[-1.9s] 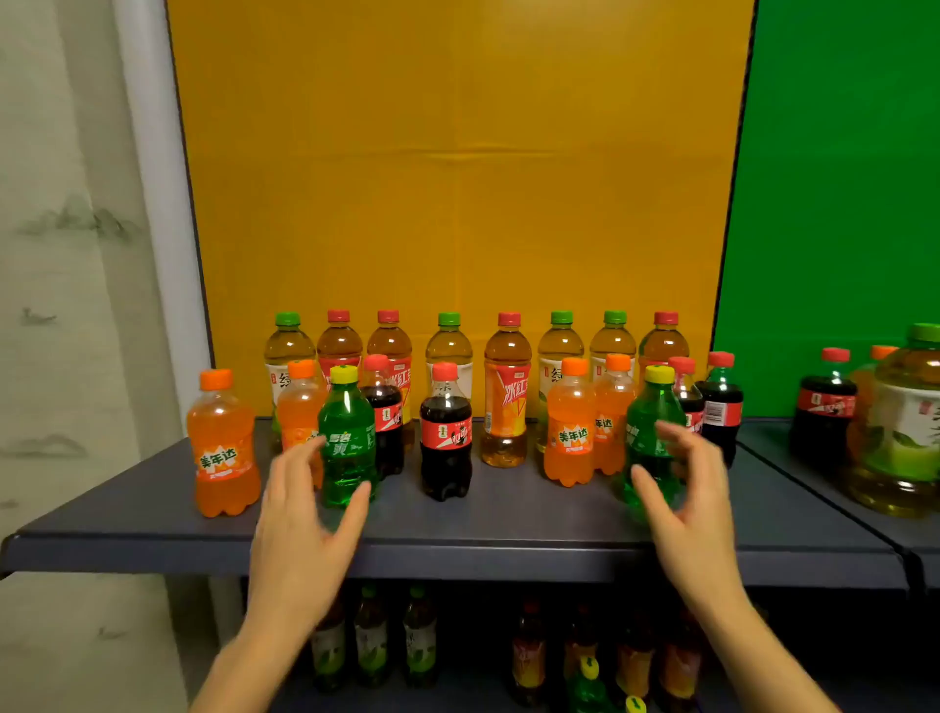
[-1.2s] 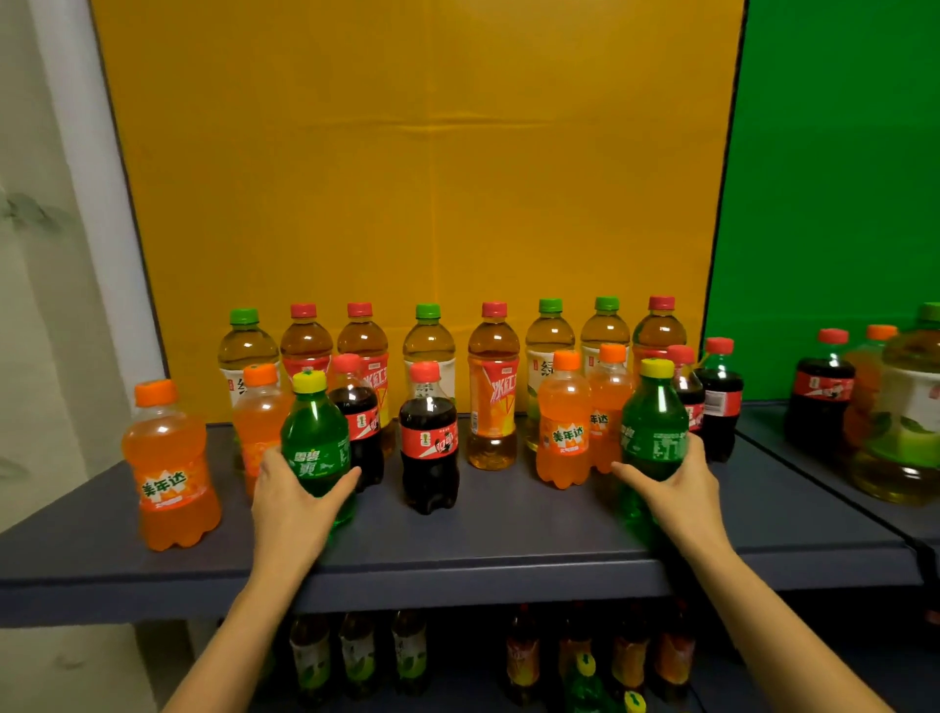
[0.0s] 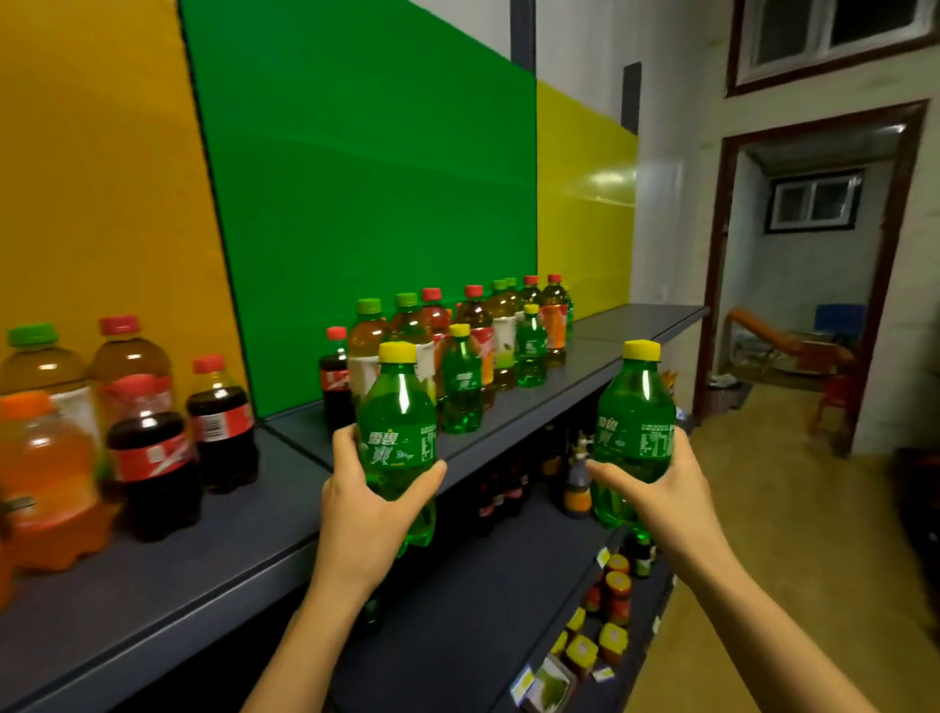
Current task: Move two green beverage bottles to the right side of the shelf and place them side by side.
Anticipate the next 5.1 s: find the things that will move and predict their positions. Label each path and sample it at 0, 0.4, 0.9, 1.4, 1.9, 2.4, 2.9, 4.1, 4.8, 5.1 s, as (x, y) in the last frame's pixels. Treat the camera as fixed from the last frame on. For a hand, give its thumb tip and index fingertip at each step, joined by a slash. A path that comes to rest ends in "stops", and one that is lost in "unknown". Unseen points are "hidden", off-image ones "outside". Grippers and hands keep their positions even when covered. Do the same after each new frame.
small green Sprite bottle: (398, 445) (562, 394) (624, 347) (619, 325) (610, 318) (575, 318) (564, 316) stops
small green Sprite bottle: (634, 437) (704, 390) (697, 344) (680, 317) (645, 306) (590, 308) (572, 314) stops
left hand: (443, 465)/(392, 423) (603, 404)/(558, 375) (655, 352)/(623, 329) (651, 327)/(613, 313) (641, 315)/(607, 304) (603, 316)/(577, 306) (593, 317)/(567, 306) (615, 330)/(603, 340) (582, 389)/(562, 383) (536, 378)/(501, 375)
right hand: (587, 460)/(627, 419) (673, 400)/(702, 372) (679, 346)/(699, 333) (673, 318)/(687, 308) (650, 307)/(652, 297) (603, 313)/(593, 298) (589, 321)/(580, 305) (613, 319)/(612, 311) (543, 353)/(532, 329) (543, 360)/(530, 334)

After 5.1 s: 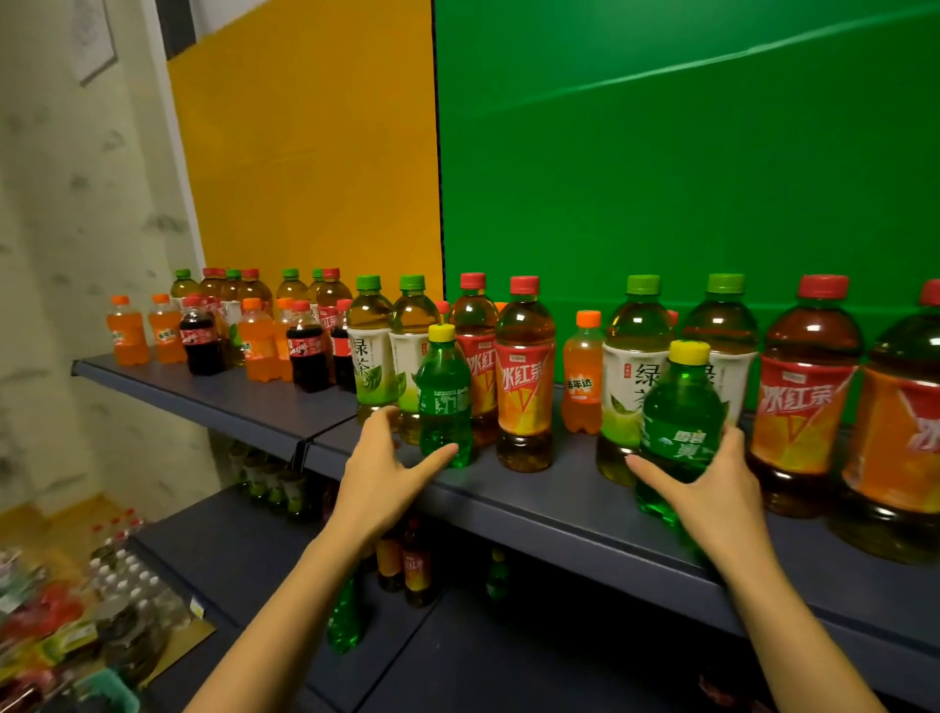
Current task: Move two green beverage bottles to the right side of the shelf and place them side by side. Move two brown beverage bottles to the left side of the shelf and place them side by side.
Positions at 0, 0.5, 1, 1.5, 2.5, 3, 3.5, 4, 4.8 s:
small green Sprite bottle: (445, 397) (443, 400) (441, 399) (638, 439) outside outside outside stops
small green Sprite bottle: (681, 438) (679, 432) (663, 441) (909, 507) outside outside outside outside outside
left hand: (456, 446)/(408, 405) (468, 421)/(444, 381) (471, 431)/(437, 378) (696, 502)/(649, 402) outside outside outside outside (830, 469)/(763, 415)
right hand: (626, 462)/(697, 411) (618, 457)/(674, 404) (596, 459)/(659, 403) (797, 519)/outside outside outside outside outside (831, 477)/(873, 433)

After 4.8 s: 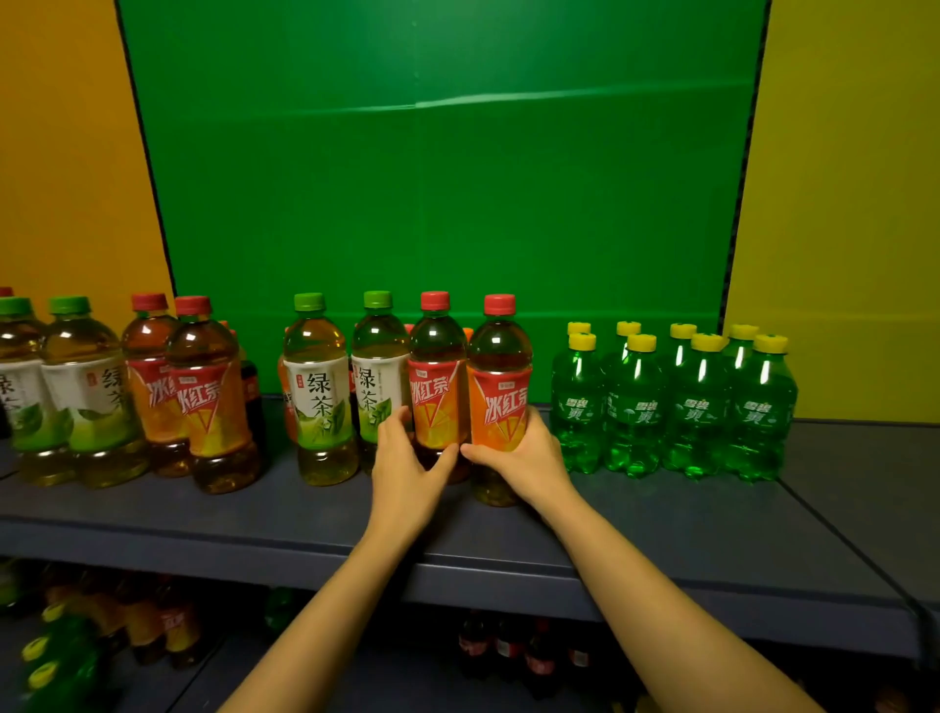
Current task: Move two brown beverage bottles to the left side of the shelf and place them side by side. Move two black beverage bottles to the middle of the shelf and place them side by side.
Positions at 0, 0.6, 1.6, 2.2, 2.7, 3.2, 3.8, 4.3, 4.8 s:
red-capped brown iced tea bottle: (436, 387) (462, 386) outside outside outside outside outside outside outside
red-capped brown iced tea bottle: (499, 398) (615, 417) (221, 436) outside outside (52, 375) (41, 358) stops
left hand: (457, 443)/(418, 407) (499, 424)/(443, 397) outside outside outside outside outside outside outside
right hand: (459, 450)/(497, 409) (559, 464)/(593, 418) (109, 506)/(184, 446) outside outside outside/(67, 372) outside/(41, 367) outside outside

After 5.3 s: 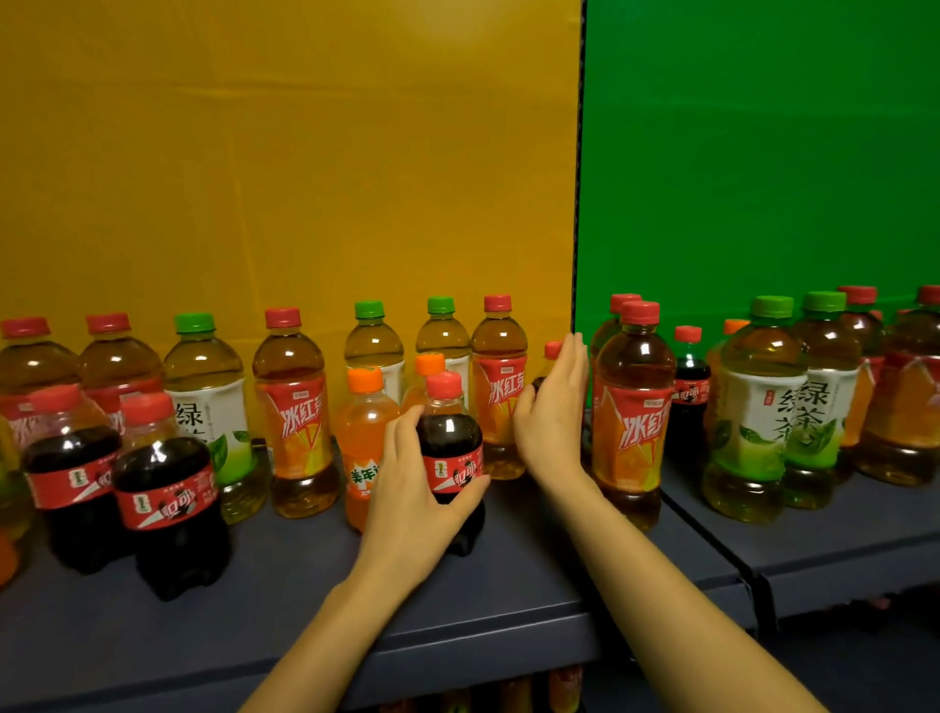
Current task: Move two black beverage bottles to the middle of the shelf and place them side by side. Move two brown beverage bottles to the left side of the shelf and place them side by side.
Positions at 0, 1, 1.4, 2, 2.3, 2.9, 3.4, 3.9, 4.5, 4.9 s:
small black cola bottle: (448, 462) (438, 471) (498, 454) (916, 484) (924, 463) (881, 436) stops
small black cola bottle: (548, 394) (504, 443) (620, 472) outside outside (932, 436) (901, 424) stops
red-capped brown iced tea bottle: (859, 375) (859, 375) (859, 375) (859, 375) (859, 375) (859, 375) (859, 375) (859, 375) (848, 356) (873, 351)
red-capped brown iced tea bottle: (909, 390) (909, 390) (909, 390) (909, 390) (909, 390) (909, 390) (909, 390) (909, 390) (889, 352) (904, 346)
left hand: (489, 475)/(434, 394) (473, 485)/(423, 422) (561, 474)/(504, 398) outside outside outside/(884, 383) outside/(870, 380) (936, 307)/(860, 273) (887, 349)/(795, 293) (885, 336)/(853, 312)
right hand: (534, 387)/(573, 330) (454, 456)/(504, 422) (573, 501)/(622, 441) outside outside outside outside (917, 324)/(873, 317) (894, 342)/(850, 341) (902, 325)/(865, 326)

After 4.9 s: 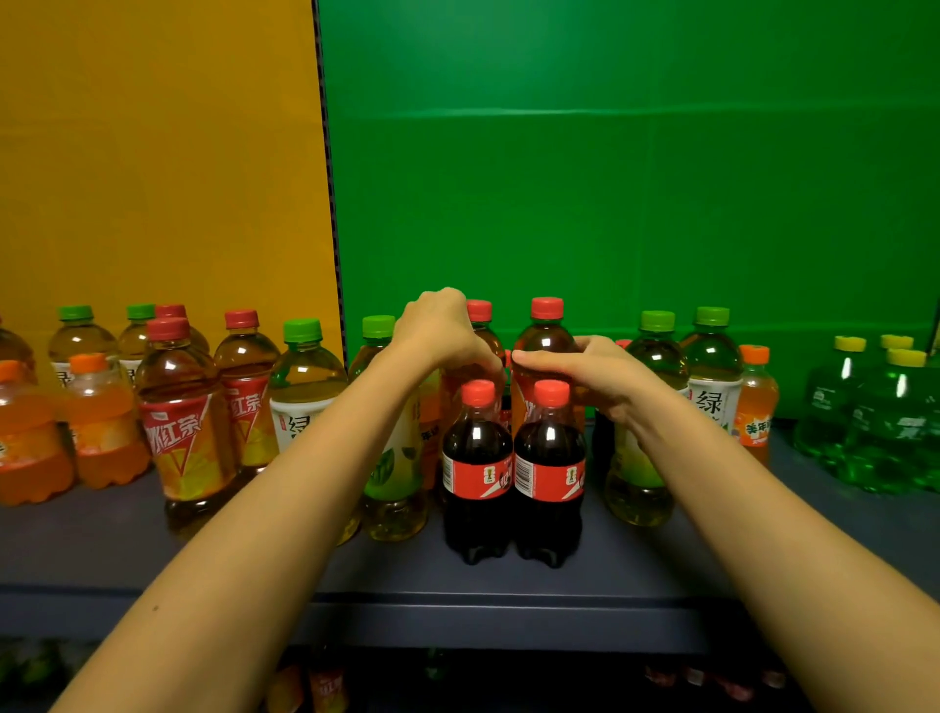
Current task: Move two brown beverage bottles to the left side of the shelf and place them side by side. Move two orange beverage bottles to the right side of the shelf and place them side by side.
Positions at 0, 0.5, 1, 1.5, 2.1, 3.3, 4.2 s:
red-capped brown iced tea bottle: (473, 385) (483, 299) (410, 168) outside outside (90, 428) (47, 419)
red-capped brown iced tea bottle: (542, 382) (581, 299) (621, 165) (296, 264) (135, 468) (217, 420) (204, 419)
left hand: (510, 369)/(465, 340) (529, 257)/(483, 214) (443, 77)/(362, 29) outside (1, 402)/outside (126, 366)/(115, 342) (33, 449)/(31, 408)
right hand: (510, 359)/(519, 357) (550, 245)/(569, 240) (594, 91)/(626, 81) (239, 149)/(283, 152) (40, 391)/(166, 372) (166, 383)/(252, 354) (57, 421)/(122, 375)

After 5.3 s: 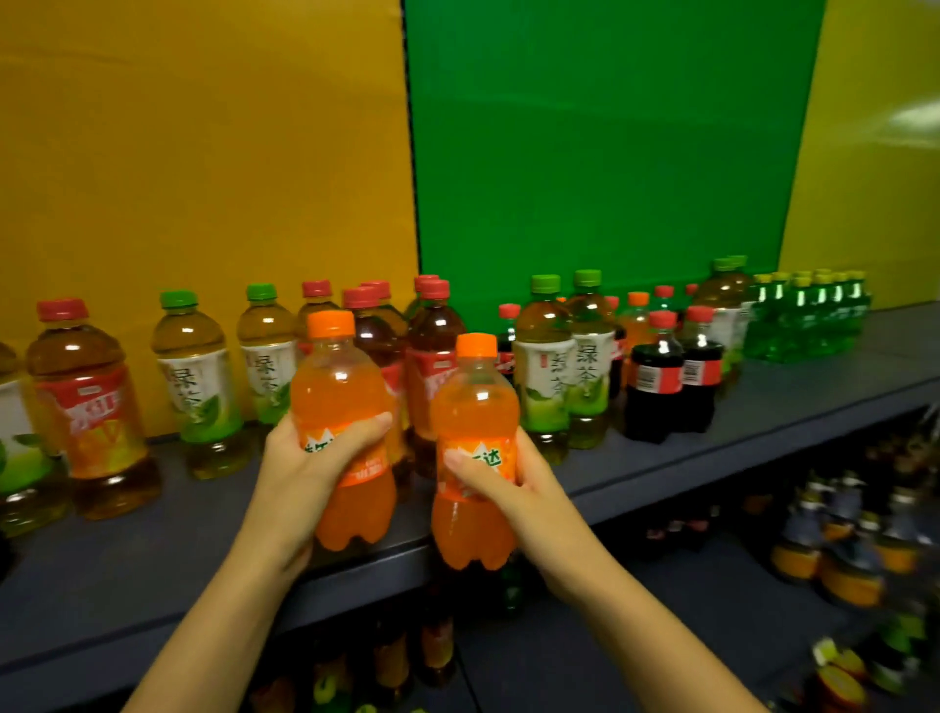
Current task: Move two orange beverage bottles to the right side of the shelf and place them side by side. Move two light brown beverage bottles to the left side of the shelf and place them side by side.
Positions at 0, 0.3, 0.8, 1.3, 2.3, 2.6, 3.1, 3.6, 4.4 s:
small orange soda bottle: (342, 431) (573, 425) (822, 407) (813, 357) (815, 339) (819, 337) (822, 336) (822, 336) hidden
small orange soda bottle: (476, 453) (738, 439) outside (876, 332) (870, 294) (870, 294) (870, 294) (870, 294) hidden
green-capped green tea bottle: (720, 316) (720, 316) (720, 316) (720, 316) (720, 316) (720, 316) (722, 330) (747, 331) (835, 437)
green-capped green tea bottle: (739, 312) (739, 312) (739, 312) (739, 312) (739, 312) (739, 312) (741, 320) (732, 330) (771, 368)
left hand: (403, 431)/(373, 395) (649, 420)/(611, 390) (917, 399)/(844, 361) (883, 349)/(816, 321) (883, 336)/(805, 324) (870, 332)/(811, 320) (762, 333)/(702, 315) (780, 330)/(741, 325) (862, 401)/(819, 412)
right hand: (448, 463)/(453, 423) (734, 450)/(700, 411) outside/(934, 369) (862, 336)/(863, 321) (826, 284)/(801, 277) (857, 264)/(847, 248) (757, 322)/(759, 283) (750, 343)/(744, 327) (863, 380)/(760, 349)

